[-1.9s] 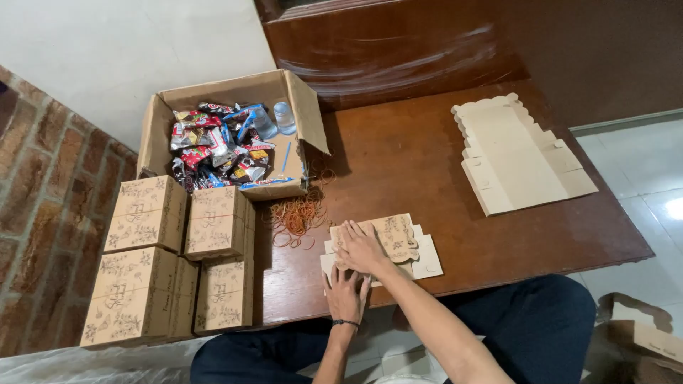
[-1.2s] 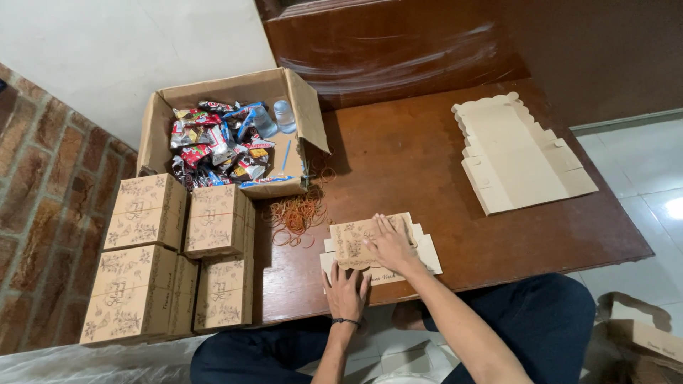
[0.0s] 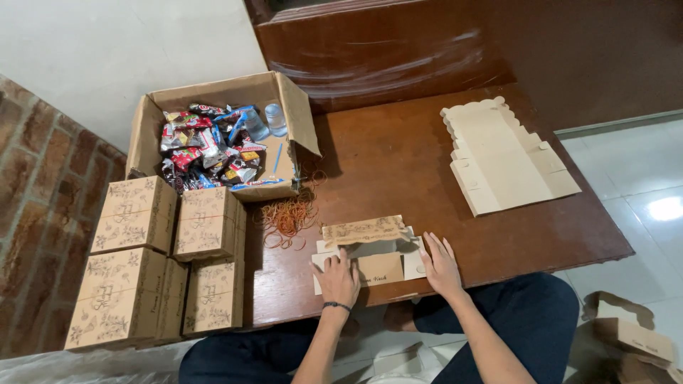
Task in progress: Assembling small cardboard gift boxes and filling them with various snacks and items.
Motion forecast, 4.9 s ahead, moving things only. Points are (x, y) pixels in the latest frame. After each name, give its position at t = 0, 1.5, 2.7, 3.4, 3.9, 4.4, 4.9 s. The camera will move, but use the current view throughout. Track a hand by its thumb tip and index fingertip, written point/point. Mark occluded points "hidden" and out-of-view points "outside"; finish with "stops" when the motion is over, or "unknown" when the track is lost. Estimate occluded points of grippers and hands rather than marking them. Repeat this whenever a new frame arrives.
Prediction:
foldable kraft gift box with scalloped lid: (368, 256) (370, 237) (371, 243) (368, 240) stops
left hand: (353, 264)/(344, 251) (351, 273)/(349, 268) (362, 280)/(360, 282) (352, 276)/(350, 284) (351, 279)/(349, 283) (343, 277)/(343, 286) (336, 280)/(337, 280)
right hand: (422, 249)/(423, 234) (375, 254)/(377, 239) (391, 271)/(392, 273) (384, 270)/(388, 271) (382, 277)/(386, 276) (390, 283)/(391, 276) (387, 282)/(389, 278)

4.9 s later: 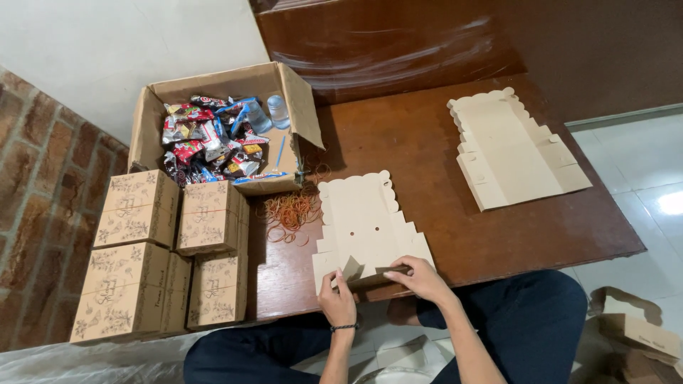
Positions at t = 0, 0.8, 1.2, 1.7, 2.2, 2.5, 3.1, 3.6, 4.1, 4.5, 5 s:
foldable kraft gift box with scalloped lid: (367, 234) (367, 231) (366, 229) (365, 228) (365, 227) (363, 224) stops
left hand: (338, 274)/(339, 274) (337, 272)/(334, 267) (334, 268)/(324, 253) (398, 272)/(391, 265) (393, 272)/(381, 261) (395, 269)/(398, 267) (399, 263)/(397, 264) (401, 258)/(398, 263) (402, 256)/(401, 259) stops
right hand: (389, 276)/(391, 272) (402, 265)/(408, 268) (403, 258)/(405, 254) (400, 258)/(406, 254) (398, 257)/(404, 257) (410, 247)/(412, 250) (414, 248)/(409, 256) (410, 252)/(403, 260) (412, 253)/(405, 260) (412, 253)/(403, 259) (410, 253)/(405, 252)

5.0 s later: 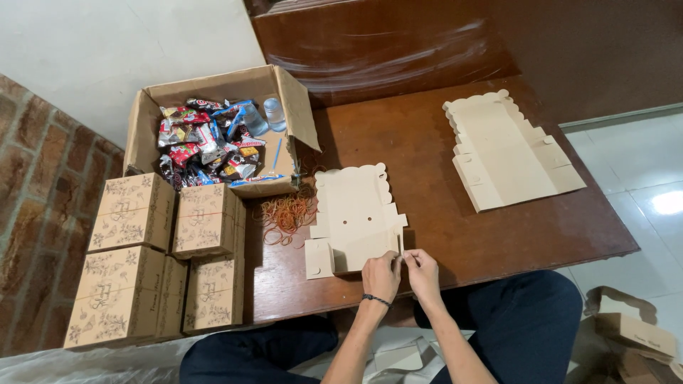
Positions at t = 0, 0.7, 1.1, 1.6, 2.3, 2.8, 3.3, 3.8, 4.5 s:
left hand: (397, 260)/(397, 258) (396, 262)/(397, 259) (387, 266)/(387, 249) (350, 278)/(338, 264) (322, 283)/(320, 269) (321, 281)/(314, 271) (331, 274)/(337, 279) (348, 273)/(354, 282) (349, 274)/(355, 280)
right hand: (406, 256)/(401, 254) (402, 251)/(396, 256) (393, 259)/(403, 266) (405, 257)/(416, 266) (352, 288)/(342, 266) (350, 277)/(350, 277) (355, 281)/(356, 280) stops

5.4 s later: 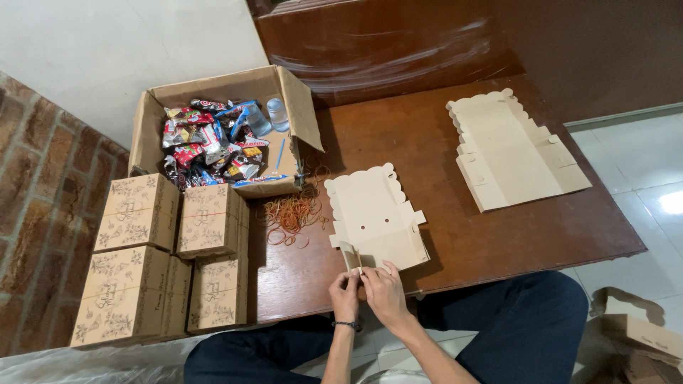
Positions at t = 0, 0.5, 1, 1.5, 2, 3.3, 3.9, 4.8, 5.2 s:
left hand: (355, 274)/(360, 280) (352, 273)/(356, 274) (354, 274)/(358, 271) (354, 267)/(354, 271) (354, 268)/(351, 275) (346, 256)/(335, 233) (348, 259)/(341, 235) (330, 219)/(328, 214) (338, 227)/(333, 215)
right hand: (365, 278)/(363, 271) (365, 277)/(362, 269) (362, 279)/(359, 271) (362, 284)/(358, 268) (373, 284)/(363, 272) (407, 262)/(420, 224) (398, 253)/(393, 230) (403, 246)/(393, 229) (407, 249)/(399, 228)

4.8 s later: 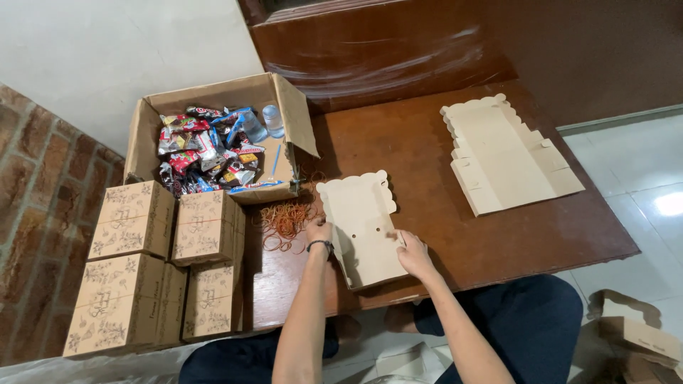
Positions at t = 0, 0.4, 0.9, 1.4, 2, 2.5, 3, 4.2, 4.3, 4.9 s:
foldable kraft gift box with scalloped lid: (365, 233) (365, 234) (365, 238) (369, 240) (369, 251) stops
left hand: (328, 223)/(327, 218) (336, 231)/(332, 219) (337, 228)/(332, 227) (340, 233)/(336, 247) (343, 243)/(328, 235) (340, 228)/(317, 215) (402, 252)/(394, 256) (399, 255)/(400, 255) stops
right hand: (401, 250)/(391, 233) (405, 253)/(396, 231) (403, 253)/(397, 232) (398, 253)/(404, 229) (385, 248)/(400, 234) (389, 250)/(399, 233) (395, 249)/(391, 247) (410, 249)/(404, 255) stops

